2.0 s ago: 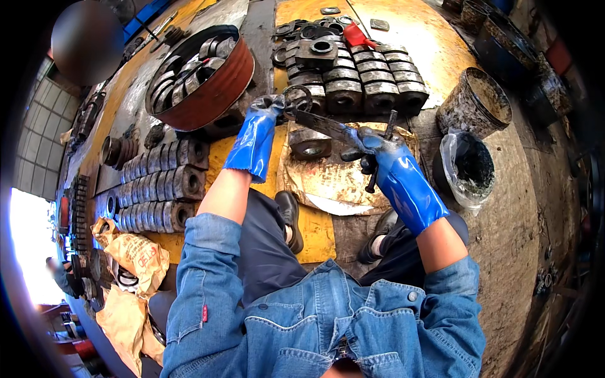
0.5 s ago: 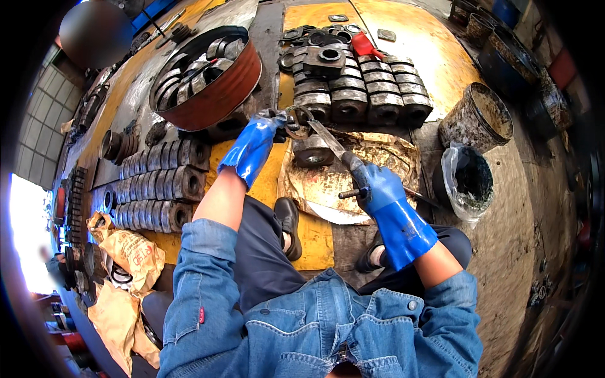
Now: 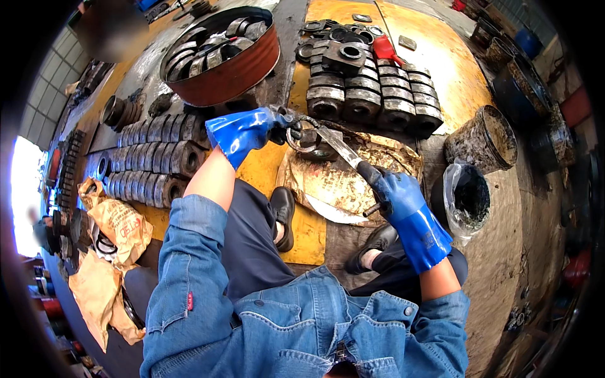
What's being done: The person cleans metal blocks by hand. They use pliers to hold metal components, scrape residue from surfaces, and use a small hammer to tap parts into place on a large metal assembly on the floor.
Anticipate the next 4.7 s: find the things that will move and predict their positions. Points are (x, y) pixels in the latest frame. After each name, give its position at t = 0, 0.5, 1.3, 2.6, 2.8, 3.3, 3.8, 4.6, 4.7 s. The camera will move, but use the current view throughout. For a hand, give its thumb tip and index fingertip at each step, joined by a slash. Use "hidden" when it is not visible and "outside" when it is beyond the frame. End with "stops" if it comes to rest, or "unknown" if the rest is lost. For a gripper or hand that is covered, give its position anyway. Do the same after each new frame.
metal ring: (303, 134) (295, 157) (338, 142) (341, 86) (342, 88) (349, 93) (343, 125) (312, 114) (314, 111)
long flat scraper blade: (346, 153) (337, 164) (395, 125) (412, 131) (395, 129) (385, 117) (373, 145) (354, 152) (354, 153)
long steel bolt: (374, 209) (375, 224) hidden hidden hidden (401, 184) (398, 194) (406, 173) (404, 173)
left hand: (287, 129)/(287, 130) (284, 136)/(284, 138) (321, 124)/(320, 124) (314, 91)/(324, 97) (317, 86)/(330, 90) (332, 104)/(347, 112) (329, 107)/(326, 112) (318, 113)/(314, 111) (318, 111)/(314, 109)
right hand: (384, 191)/(368, 167) (380, 196)/(359, 175) (424, 148)/(416, 141) (453, 150)/(446, 146) (433, 143)/(429, 150) (424, 141)/(425, 150) (406, 149)/(392, 157) (389, 153)/(379, 157) (384, 153)/(376, 159)

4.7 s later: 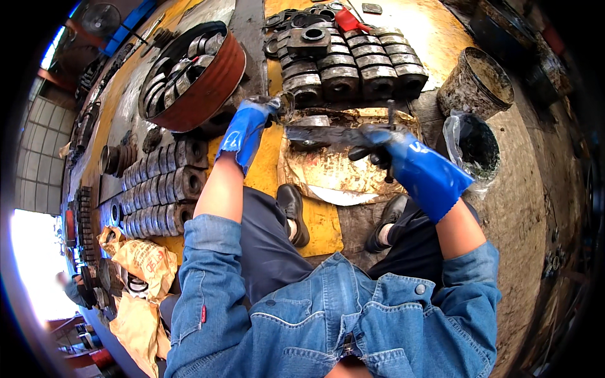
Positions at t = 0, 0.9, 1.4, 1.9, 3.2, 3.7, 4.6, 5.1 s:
metal ring: (285, 106) (299, 105) (297, 113) (292, 112) (294, 90) (288, 79) (283, 84) (291, 104)
long flat scraper blade: (333, 135) (326, 134) (336, 125) (335, 104) (329, 100) (327, 109) (322, 109) (331, 113)
long steel bolt: (390, 142) (359, 153) (342, 159) hidden (363, 104) (372, 129) (330, 148) (355, 165)
left hand: (288, 105)/(285, 104) (288, 100)/(288, 99) (289, 110)/(288, 107) (290, 106)/(289, 108) (287, 90)/(285, 84) (283, 92)/(283, 87) (278, 92)/(279, 87) (274, 100)/(278, 97)
right hand: (364, 126)/(358, 135) (343, 150)/(339, 140) (364, 153)/(348, 129) (354, 127)/(350, 114) (338, 118)/(337, 115) (351, 112)/(345, 122) (347, 146)/(338, 122) (372, 146)/(349, 121)

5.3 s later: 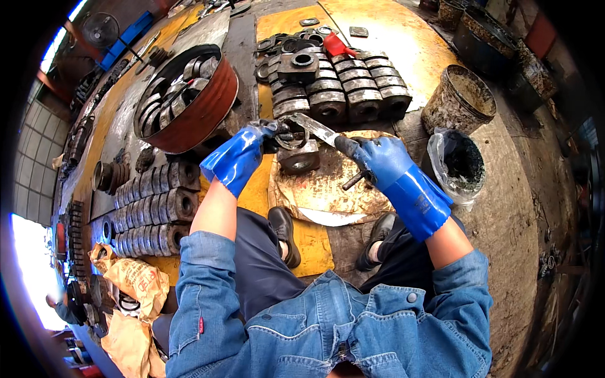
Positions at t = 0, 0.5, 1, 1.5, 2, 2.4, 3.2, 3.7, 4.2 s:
metal ring: (292, 132) (303, 133) (295, 123) (299, 125) (297, 150) (296, 153) (294, 143) (294, 128) (290, 114)
long flat scraper blade: (325, 134) (459, 160) (467, 208) (386, 120) (321, 151) (315, 149) (335, 139) (344, 135) (343, 133)
long steel bolt: (355, 180) (432, 213) (468, 231) (438, 220) (365, 196) (363, 193) (385, 166) (396, 152) (385, 158)
left hand: (271, 125)/(276, 122) (282, 126)/(288, 125) (281, 133)/(287, 125) (283, 135)/(286, 130) (289, 143)/(291, 138) (285, 148)/(293, 140) (289, 141)/(291, 138) (288, 124)/(290, 122) (285, 112)/(283, 104)
right hand: (369, 160)/(346, 138) (473, 164)/(465, 162) (478, 220)/(471, 218) (420, 130)/(405, 130) (355, 176)/(343, 158) (352, 176)/(340, 157) (363, 148)/(358, 148) (375, 138)/(364, 142) (370, 135)/(359, 136)

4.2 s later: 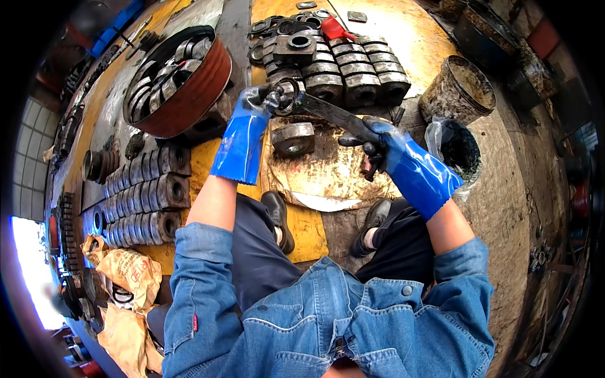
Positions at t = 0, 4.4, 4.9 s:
long flat scraper blade: (340, 117) (326, 126) (332, 124)
right hand: (369, 121)/(357, 121) (349, 138)/(343, 135) (365, 122)/(355, 135)

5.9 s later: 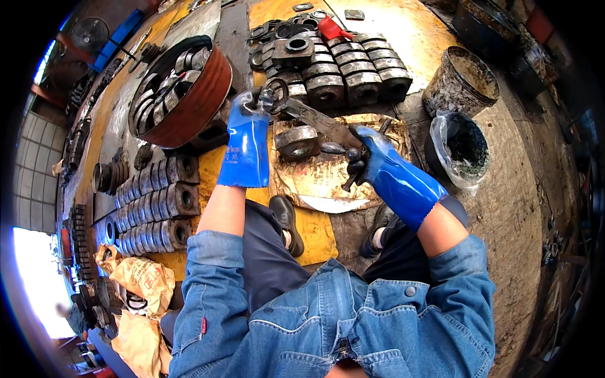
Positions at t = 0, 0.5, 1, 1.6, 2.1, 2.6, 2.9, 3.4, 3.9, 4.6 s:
metal ring: (274, 95) (268, 91) (285, 96) (270, 95) (281, 107) (273, 105) (293, 94) (300, 103) (328, 109) (478, 57)
long flat scraper blade: (326, 126) (333, 113) (326, 113) (365, 85) (468, 160) (456, 170) (398, 106) (322, 116) (351, 122) (492, 80)
long steel bolt: (366, 156) (381, 152) (381, 136) (409, 134) (424, 146) (438, 158) (445, 165) (378, 179) (394, 196) (515, 96)
left hand: (270, 97)/(268, 87) (259, 94)/(253, 84) (275, 96)/(270, 88) (261, 98)/(259, 90) (281, 107)/(279, 101) (271, 103)/(270, 98) (270, 102)/(280, 102) (286, 103)/(302, 100) (321, 121)/(334, 126) (296, 115)/(307, 109)
right hand: (356, 125)/(349, 129) (368, 118)/(359, 121) (354, 125)/(346, 128) (404, 92)/(392, 102) (470, 166)/(470, 166) (465, 177)/(465, 175) (448, 117)/(433, 116) (378, 119)/(356, 130) (383, 133)/(355, 134) (511, 78)/(502, 79)

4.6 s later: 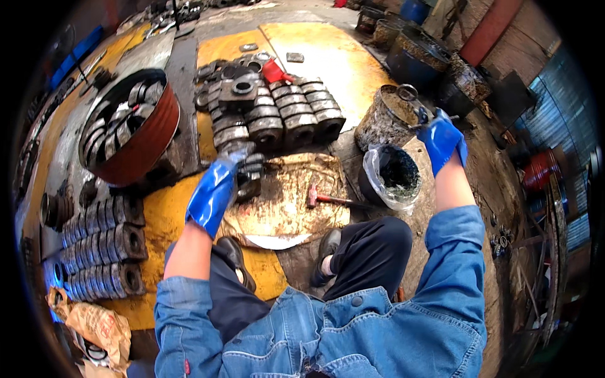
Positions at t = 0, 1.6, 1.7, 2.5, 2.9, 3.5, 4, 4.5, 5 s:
long flat scraper blade: (420, 111) (229, 163) (230, 162) (263, 152) (259, 154) (237, 171) (224, 175) (204, 177) (211, 178)
long steel bolt: (441, 121) hidden hidden (282, 155) (278, 172) (234, 193) (218, 200) (181, 201) (190, 178)
square metal block with round bore: (246, 184) (236, 188) (240, 185) (264, 174) (239, 186) (240, 178) stops
left hand: (246, 153)/(254, 147) (251, 196)/(257, 195) (252, 194)/(259, 193) (252, 178)/(255, 176) (223, 191)/(222, 191) (239, 190)/(237, 183) (213, 185)/(227, 190) (190, 193)/(192, 197) (200, 184)/(196, 185)
right hand: (438, 106)/(429, 108) (245, 156)/(239, 159) (240, 157)/(234, 160) (271, 169)/(272, 163) (267, 170)/(270, 167) (240, 193)/(248, 185) (320, 175)/(329, 175) (335, 188)/(341, 191) (341, 171)/(342, 173)

